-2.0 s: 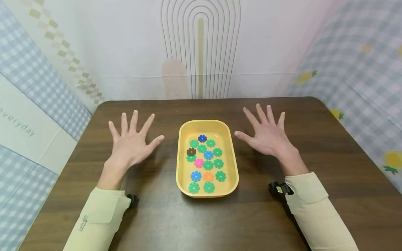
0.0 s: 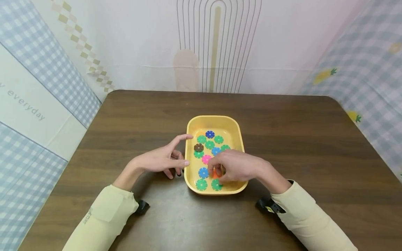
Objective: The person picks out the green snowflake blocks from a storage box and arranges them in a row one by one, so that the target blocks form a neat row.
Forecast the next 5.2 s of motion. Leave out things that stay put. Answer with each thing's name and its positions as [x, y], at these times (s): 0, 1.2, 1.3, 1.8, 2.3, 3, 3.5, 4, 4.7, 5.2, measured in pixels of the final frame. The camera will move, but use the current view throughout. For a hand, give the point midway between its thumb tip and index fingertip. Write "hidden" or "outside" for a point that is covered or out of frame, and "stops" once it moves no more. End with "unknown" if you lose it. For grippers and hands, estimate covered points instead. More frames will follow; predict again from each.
green snowflake block: [217, 185] [218, 185] [218, 185] [215, 181] [215, 164] [242, 136] [244, 137] [240, 140] stops
left hand: [193, 149] [193, 149] [193, 149] [193, 150] [193, 151] [185, 153] [180, 153] stops
right hand: [217, 180] [220, 185] [220, 185] [215, 181] [218, 164] [246, 137] [245, 137] [242, 140] stops

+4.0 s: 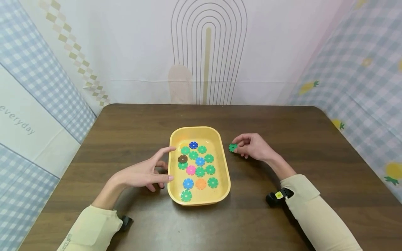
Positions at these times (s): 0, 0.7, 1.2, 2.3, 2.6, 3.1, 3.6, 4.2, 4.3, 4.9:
right hand: [235, 148] [234, 149] [234, 150] [205, 160] [197, 170] [189, 187] [187, 195] stops

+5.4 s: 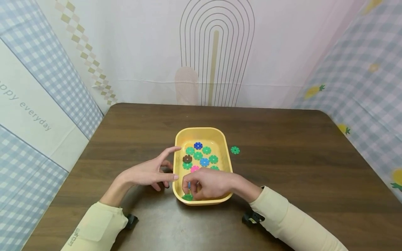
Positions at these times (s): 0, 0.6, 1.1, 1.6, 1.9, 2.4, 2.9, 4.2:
green snowflake block: [188, 197] [184, 194] [187, 196] [187, 196] [187, 189] [200, 169] [225, 149] [246, 148]
right hand: [193, 196] [190, 194] [190, 192] [188, 197] [189, 189] [201, 170] [227, 150] [248, 147]

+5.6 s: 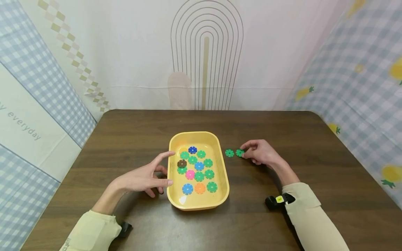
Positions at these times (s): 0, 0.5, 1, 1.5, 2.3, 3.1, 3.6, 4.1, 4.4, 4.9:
green snowflake block: [212, 187] [212, 187] [212, 187] [212, 187] [212, 187] [210, 187] [209, 186] [205, 182] [204, 178] [204, 172]
right hand: [243, 152] [242, 151] [231, 151] [214, 162] [211, 181] [212, 187] [211, 186] [206, 185] [204, 182] [204, 176]

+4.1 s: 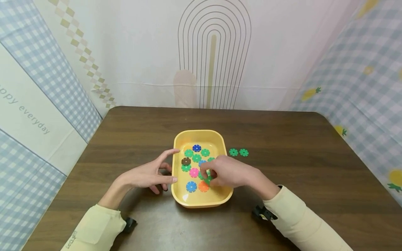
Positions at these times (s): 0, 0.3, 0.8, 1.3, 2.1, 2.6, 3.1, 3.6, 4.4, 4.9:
green snowflake block: [209, 180] [208, 177] [208, 170] [213, 166] [232, 153] [242, 147] [249, 144] [255, 148] [255, 152] [254, 152]
right hand: [210, 184] [208, 181] [208, 174] [213, 166] [233, 154] [243, 148] [250, 143] [256, 147] [256, 152] [255, 152]

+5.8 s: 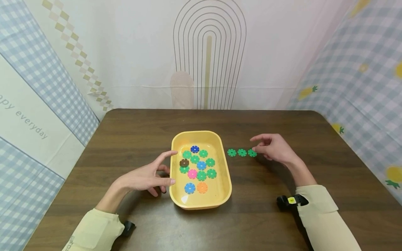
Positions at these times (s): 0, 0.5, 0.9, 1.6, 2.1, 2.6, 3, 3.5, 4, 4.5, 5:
green snowflake block: [202, 176] [202, 176] [202, 176] [202, 176] [202, 176] [202, 175] [201, 176] [199, 173] [201, 165] [205, 154] [217, 149]
right hand: [253, 146] [230, 147] [214, 160] [204, 172] [202, 177] [202, 177] [202, 176] [200, 173] [201, 165] [207, 154] [219, 149]

